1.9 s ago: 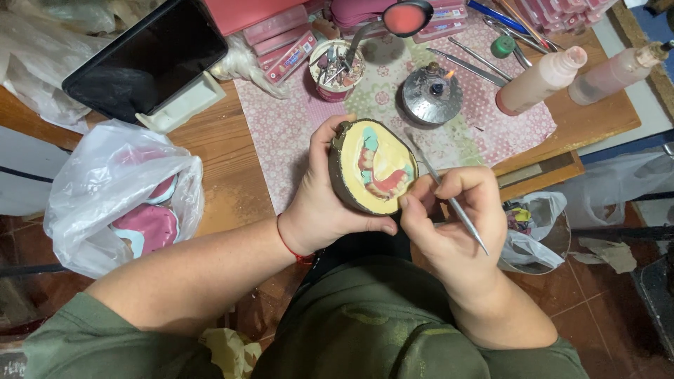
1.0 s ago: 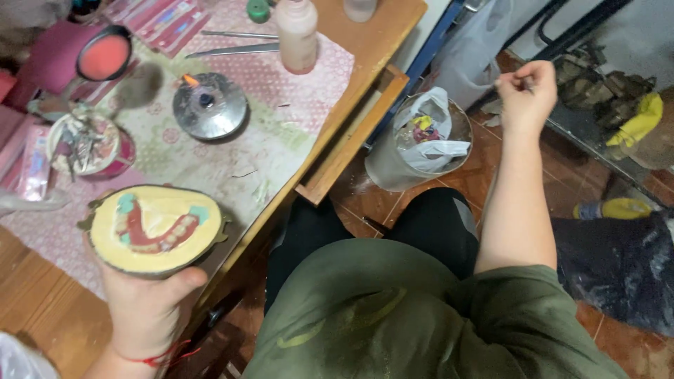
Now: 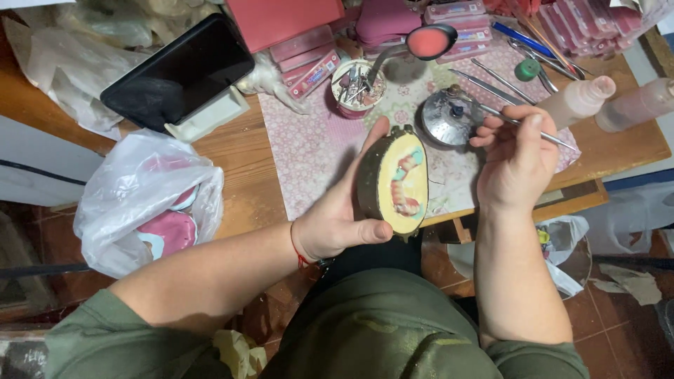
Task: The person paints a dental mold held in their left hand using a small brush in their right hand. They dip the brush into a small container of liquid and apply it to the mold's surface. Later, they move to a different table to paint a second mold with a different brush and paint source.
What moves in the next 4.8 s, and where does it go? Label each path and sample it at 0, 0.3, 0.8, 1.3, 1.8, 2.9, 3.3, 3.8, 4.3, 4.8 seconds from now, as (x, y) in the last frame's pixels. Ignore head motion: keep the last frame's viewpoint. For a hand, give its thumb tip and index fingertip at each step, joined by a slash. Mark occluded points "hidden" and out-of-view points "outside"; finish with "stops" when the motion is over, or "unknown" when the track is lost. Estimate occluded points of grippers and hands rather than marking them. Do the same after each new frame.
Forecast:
metal flask with yellow plaster denture mold: (398, 183) (400, 184) (401, 190) (396, 190) (392, 205) (398, 196) (396, 193) (390, 193) (390, 202) (392, 209)
metal wax carving tool: (518, 123) (520, 128) (520, 127) (524, 129) (543, 142) (447, 260) (490, 265) (501, 184) (507, 138) (509, 136)
left hand: (391, 232)/(380, 125) (392, 228)/(385, 129) (382, 214)/(393, 137) (355, 184)/(398, 142) (345, 175)/(415, 161) (371, 184)/(396, 150) (368, 178)/(394, 148) (353, 166)/(399, 153) (343, 166)/(411, 163) (344, 169)/(416, 174)
right hand: (536, 116)/(510, 116) (538, 119)/(510, 115) (525, 122)/(511, 116) (545, 125)/(514, 122) (573, 139)/(537, 139) (428, 276)/(419, 240) (474, 265)/(456, 241) (523, 146)/(520, 141) (517, 144)/(517, 146) (553, 179)/(528, 179)

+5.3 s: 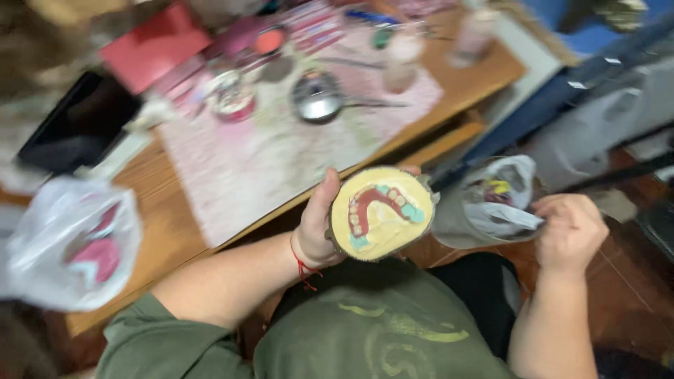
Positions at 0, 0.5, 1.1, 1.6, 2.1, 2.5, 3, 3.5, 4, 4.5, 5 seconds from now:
metal flask with yellow plaster denture mold: (381, 213) (659, 236) outside outside outside outside stops
left hand: (333, 171)/(417, 175) outside outside outside outside outside outside outside outside outside outside
right hand: (560, 205)/(541, 210) outside outside outside outside outside outside outside outside outside outside

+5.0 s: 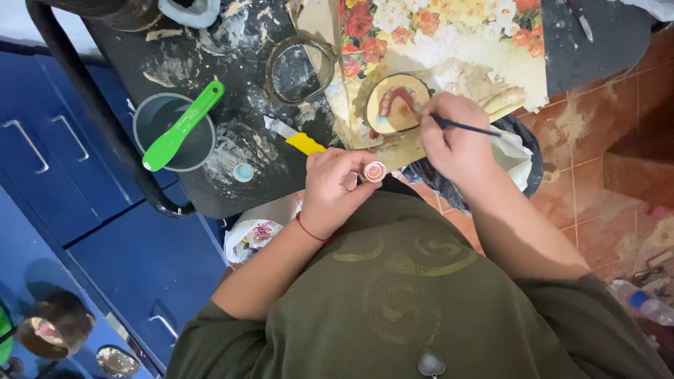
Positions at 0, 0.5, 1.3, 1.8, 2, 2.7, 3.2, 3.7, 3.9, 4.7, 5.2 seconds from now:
small blue-handled paintbrush: (455, 124) (443, 158) (463, 160) (458, 155) (453, 155) (443, 160) (456, 152) (440, 186) (457, 161) (403, 70) (389, 49)
small white cup of pink liquid: (374, 171) (376, 174) (383, 179) (390, 164) (389, 158) (393, 160) (391, 153) (389, 154) (383, 154) (358, 168) (355, 171)
left hand: (384, 182)/(374, 159) (385, 184)/(376, 163) (390, 189)/(382, 168) (398, 177)/(385, 159) (397, 170)/(386, 153) (400, 172)/(392, 150) (396, 167)/(390, 144) (390, 163)/(389, 142) (387, 163)/(383, 143) (356, 174)/(356, 161) (353, 180)/(356, 165)
right hand: (425, 117)/(421, 118) (424, 131)/(413, 128) (445, 142)/(432, 138) (445, 136)/(434, 134) (435, 141)/(425, 138) (439, 137)/(430, 135) (448, 139)/(441, 133) (420, 173)/(407, 173) (424, 157)/(409, 162) (369, 95)/(379, 107) (360, 80)/(374, 89)

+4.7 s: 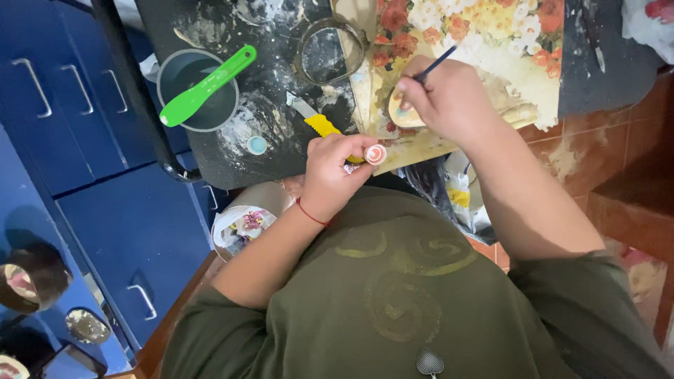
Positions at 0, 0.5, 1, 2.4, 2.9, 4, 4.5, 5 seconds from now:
small blue-handled paintbrush: (428, 71) (415, 50) (407, 40) (471, 127) (441, 70) (498, 27) (517, 92) (507, 136)
small white cup of pink liquid: (375, 154) (372, 157) (374, 158) (391, 138) (381, 137) (389, 141) (403, 139) (409, 129)
left hand: (372, 160)/(375, 147) (368, 166)/(374, 150) (370, 167)/(375, 151) (396, 146)/(393, 125) (383, 146)/(384, 128) (390, 151)/(392, 135) (407, 152)/(402, 127) (413, 141)/(411, 115)
right hand: (399, 83)/(405, 97) (392, 67)/(404, 78) (392, 56)/(399, 69) (432, 125)/(422, 137) (420, 66)/(423, 76) (463, 35)/(461, 57) (483, 78)/(470, 89) (481, 116)/(467, 118)

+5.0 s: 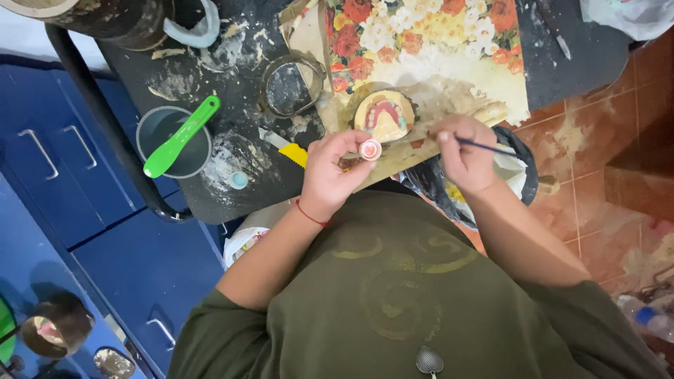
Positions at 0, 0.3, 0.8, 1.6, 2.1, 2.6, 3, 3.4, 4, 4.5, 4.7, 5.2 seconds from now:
small blue-handled paintbrush: (467, 143) (466, 144) (460, 151) (459, 175) (449, 175) (466, 138) (471, 115) (476, 111) (467, 125) (462, 131) (462, 164) (441, 152)
small white cup of pink liquid: (370, 149) (364, 147) (358, 149) (365, 156) (376, 159) (369, 159) (372, 161) (374, 163) (377, 167) (373, 170) (368, 171) (357, 172)
left hand: (376, 160)/(369, 137) (369, 159)/(363, 137) (365, 162)/(357, 139) (370, 164)/(364, 145) (382, 170)/(375, 149) (377, 170)/(368, 150) (379, 172)/(369, 152) (380, 175)/(371, 153) (380, 182)/(374, 159) (377, 182)/(370, 162) (373, 182)/(365, 161) (365, 183)/(356, 164)
right hand: (438, 128)/(427, 130) (432, 128)/(422, 131) (433, 133)/(421, 134) (430, 162)/(417, 160) (411, 167)/(400, 167) (440, 123)/(427, 130) (455, 108)/(444, 117) (454, 103)/(448, 111) (447, 117)/(435, 122) (445, 122)/(430, 123) (437, 146)/(423, 148) (411, 139)/(400, 137)

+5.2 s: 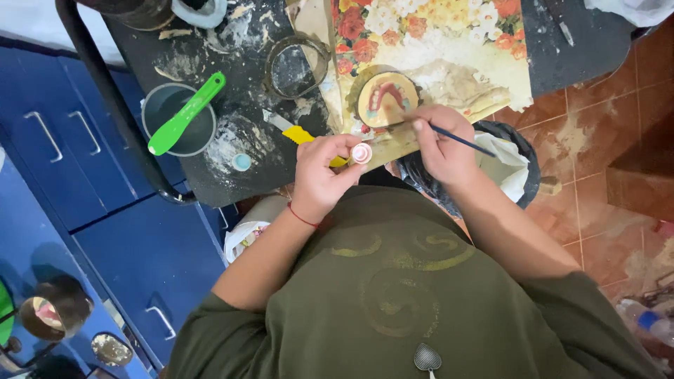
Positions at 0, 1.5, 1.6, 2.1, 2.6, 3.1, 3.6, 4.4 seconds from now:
small blue-handled paintbrush: (444, 133) (443, 118) (439, 121) (488, 154) (466, 151) (453, 128) (440, 51) (429, 29)
small white cup of pink liquid: (361, 153) (371, 150) (369, 150) (376, 147) (381, 150) (383, 153) (372, 146) (367, 146)
left hand: (368, 164)/(360, 143) (376, 163)/(369, 140) (376, 163)/(368, 140) (381, 160)/(374, 135) (381, 157)/(380, 138) (385, 160)/(379, 143) (374, 156)/(370, 140) (369, 156)/(363, 140)
right hand: (414, 119)/(404, 119) (413, 107)/(408, 111) (413, 110)/(409, 116) (435, 142)/(420, 147) (422, 144)/(412, 149) (429, 127)/(413, 146) (413, 57)/(413, 71) (402, 39)/(406, 52)

